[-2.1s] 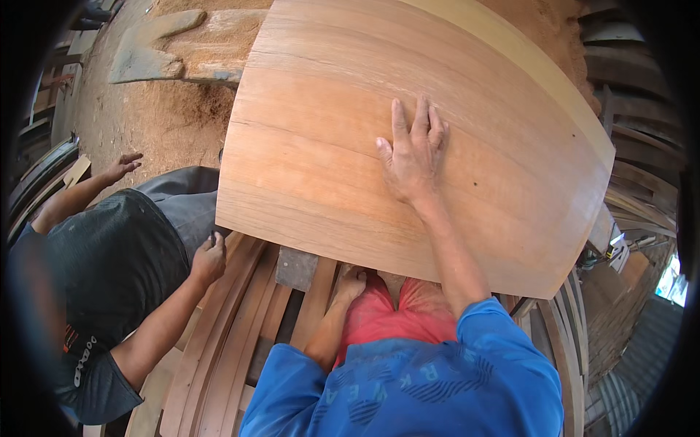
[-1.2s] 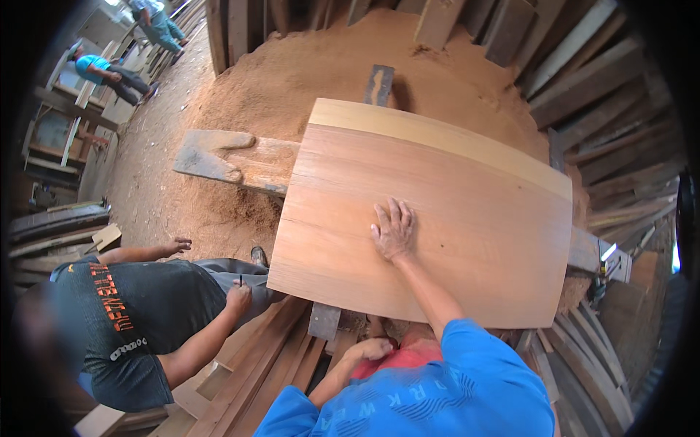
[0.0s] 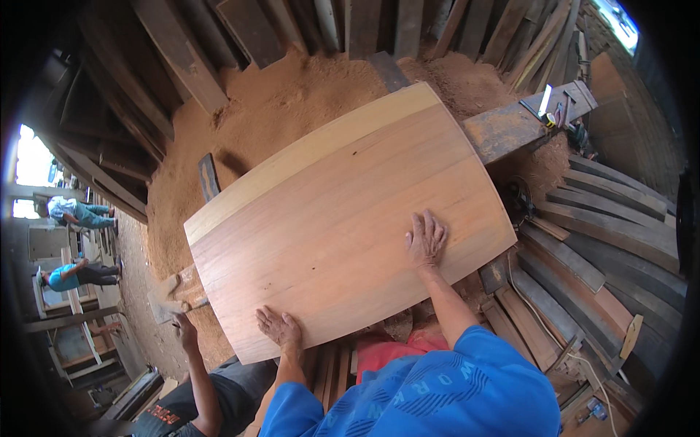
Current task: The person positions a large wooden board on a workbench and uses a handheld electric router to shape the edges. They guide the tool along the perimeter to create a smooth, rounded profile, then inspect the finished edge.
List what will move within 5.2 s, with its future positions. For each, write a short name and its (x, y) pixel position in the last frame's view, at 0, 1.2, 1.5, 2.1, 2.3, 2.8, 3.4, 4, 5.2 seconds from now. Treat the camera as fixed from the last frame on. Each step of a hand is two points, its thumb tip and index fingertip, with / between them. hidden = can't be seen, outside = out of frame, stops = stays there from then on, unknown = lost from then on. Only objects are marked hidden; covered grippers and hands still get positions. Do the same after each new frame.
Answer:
left hand: (286, 315)/(261, 308) (359, 211)/(336, 194) (453, 186)/(429, 165) (464, 179)/(438, 164) (458, 165)/(435, 147) (411, 98)/(404, 93) (408, 88)/(398, 87) (451, 154)/(435, 128) (448, 144)/(435, 127)
right hand: (409, 236)/(416, 215) (500, 238)/(507, 229) (501, 232)/(496, 234) (484, 161)/(490, 150) (486, 139)/(492, 125) (491, 140)/(497, 127) unknown

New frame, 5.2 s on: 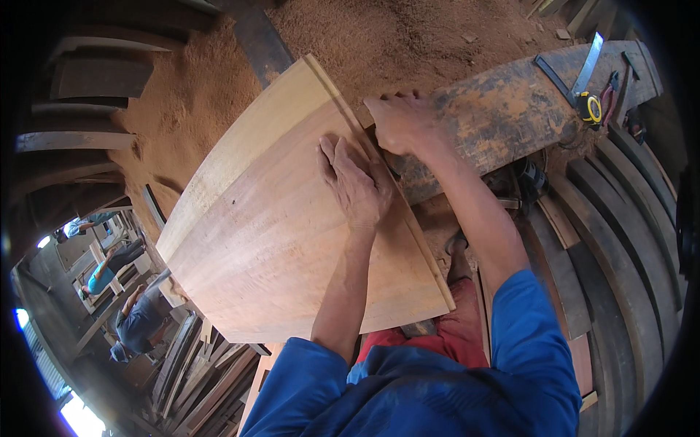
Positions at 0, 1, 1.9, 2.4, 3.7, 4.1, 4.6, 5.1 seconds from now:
yellow tape measure: (590, 107) (590, 107) (579, 101) (594, 165) (460, 178) stops
metal try square: (583, 71) (583, 71) (583, 71) (583, 71) (588, 69) (573, 53) (415, 35) (395, 39)
left hand: (369, 160)/(340, 139) (354, 168)/(327, 140) (346, 158)/(334, 135) (351, 161)/(333, 136) (390, 175)/(349, 155) (348, 121)/(300, 119) (343, 105)/(299, 104) (345, 106)/(299, 103)
right hand: (387, 129)/(378, 106) (525, 145)/(526, 131) (573, 103)/(585, 84) (604, 181)/(594, 146) (570, 82)/(584, 95) (572, 73)/(575, 79) (459, 15)/(476, 18) (431, 14)/(444, 16)

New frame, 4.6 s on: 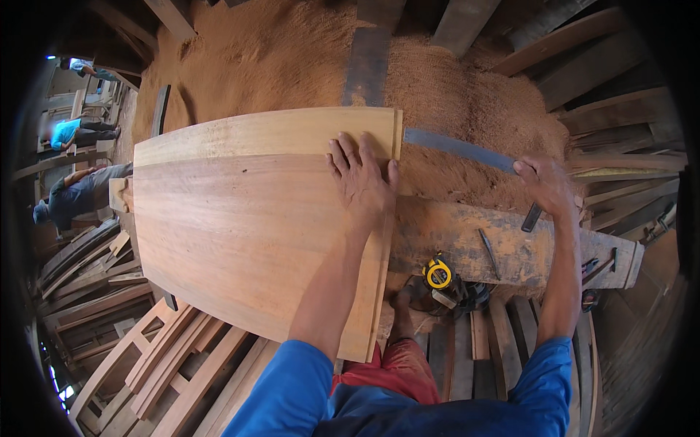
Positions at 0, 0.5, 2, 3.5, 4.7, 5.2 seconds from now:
metal try square: (481, 155) (464, 143) (459, 146) (459, 148) (561, 224) (559, 230)
right hand: (521, 164)/(528, 173) (502, 146)/(508, 152) (501, 149)/(507, 159) (497, 149)/(505, 157) (554, 244)/(569, 239) (426, 289)/(439, 261)

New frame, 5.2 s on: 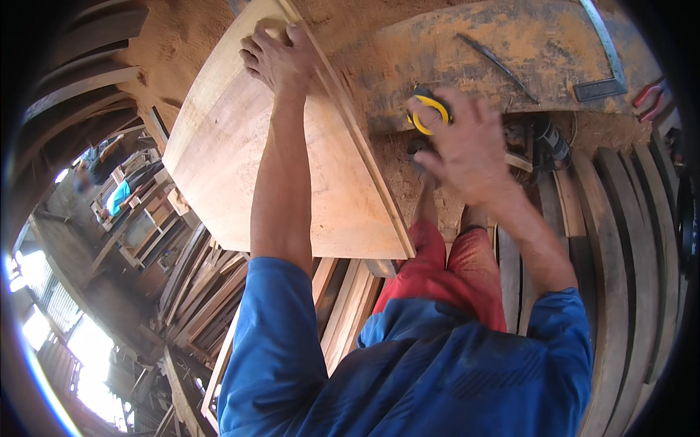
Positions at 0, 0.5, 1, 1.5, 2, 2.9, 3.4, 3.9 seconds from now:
large wooden board: (262, 147) (262, 147) (262, 147) (260, 165) (270, 152) (241, 195) (231, 185) (225, 189)
yellow tape measure: (429, 113) (470, 97) (560, 69) (567, 74) stops
left hand: (294, 29)/(256, 26) (304, 30)/(262, 25) (396, 198)/(363, 165) (337, 251)/(342, 241) (284, 229)/(292, 216) (175, 302)/(175, 289) (151, 300)/(151, 285) (143, 303)/(143, 286)
right hand: (433, 144)/(424, 100) (465, 112)/(474, 58) (527, 96)/(555, 61) (413, 187)/(426, 167) (436, 163)/(429, 165) (310, 372)/(277, 342) (303, 381)/(254, 348) (291, 392)/(240, 358)

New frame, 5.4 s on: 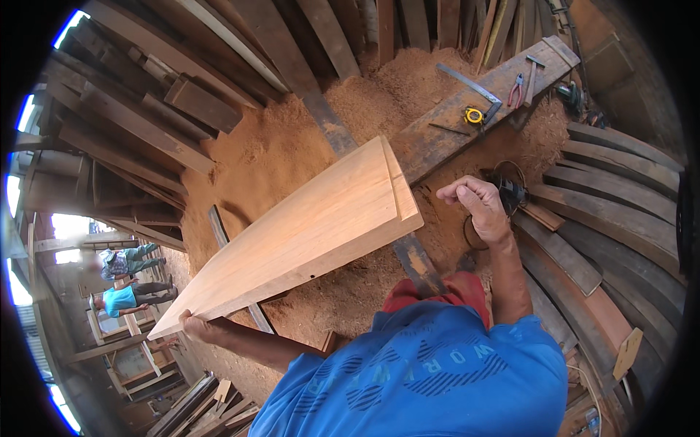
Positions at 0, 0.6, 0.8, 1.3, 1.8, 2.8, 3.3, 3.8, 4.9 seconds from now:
large wooden board: (301, 235) (306, 237) (301, 238) (316, 244) (264, 272) (235, 235) (289, 247) (292, 271) (248, 234)
left hand: (184, 310)/(187, 300) (191, 313)/(191, 306) (193, 316)/(193, 309) (201, 328)/(201, 319) (215, 321)/(210, 321) (151, 245)/(123, 228) (152, 274)/(140, 243) (146, 294)/(135, 263) (160, 260)/(152, 231)
right hand: (458, 187)/(443, 195) (431, 248)/(433, 189) (411, 236)/(413, 198) (420, 180)/(405, 156) (418, 221)/(413, 196) (374, 179)/(384, 157) (393, 193)/(399, 179) (408, 196)/(404, 184) (381, 204)/(381, 181)

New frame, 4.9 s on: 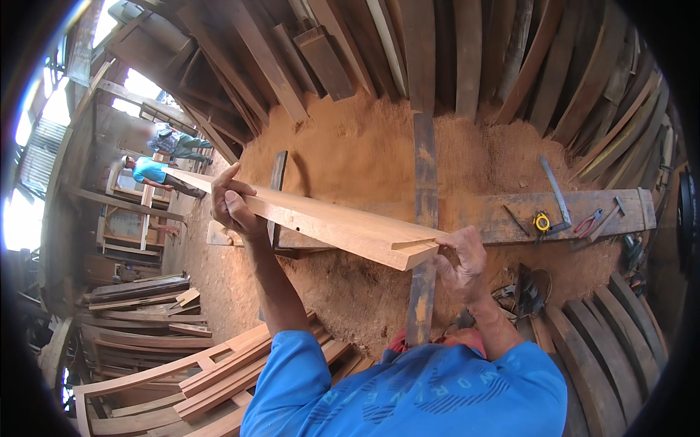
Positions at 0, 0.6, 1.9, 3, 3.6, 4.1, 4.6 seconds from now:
large wooden board: (317, 221) (293, 222) (263, 196) (264, 186) (280, 184) (324, 172) (321, 206)
left hand: (229, 193)/(234, 163) (233, 192)/(238, 164) (288, 124)/(286, 124) (191, 137)/(183, 124) (192, 143)/(193, 130) (289, 186)/(297, 187) (322, 191)/(336, 196)
right hand: (429, 260)/(440, 243) (407, 272)/(420, 250) (461, 214)/(495, 205) (313, 142)/(327, 145) (312, 131)/(328, 138) (311, 144)/(327, 147) (242, 221)/(259, 197)

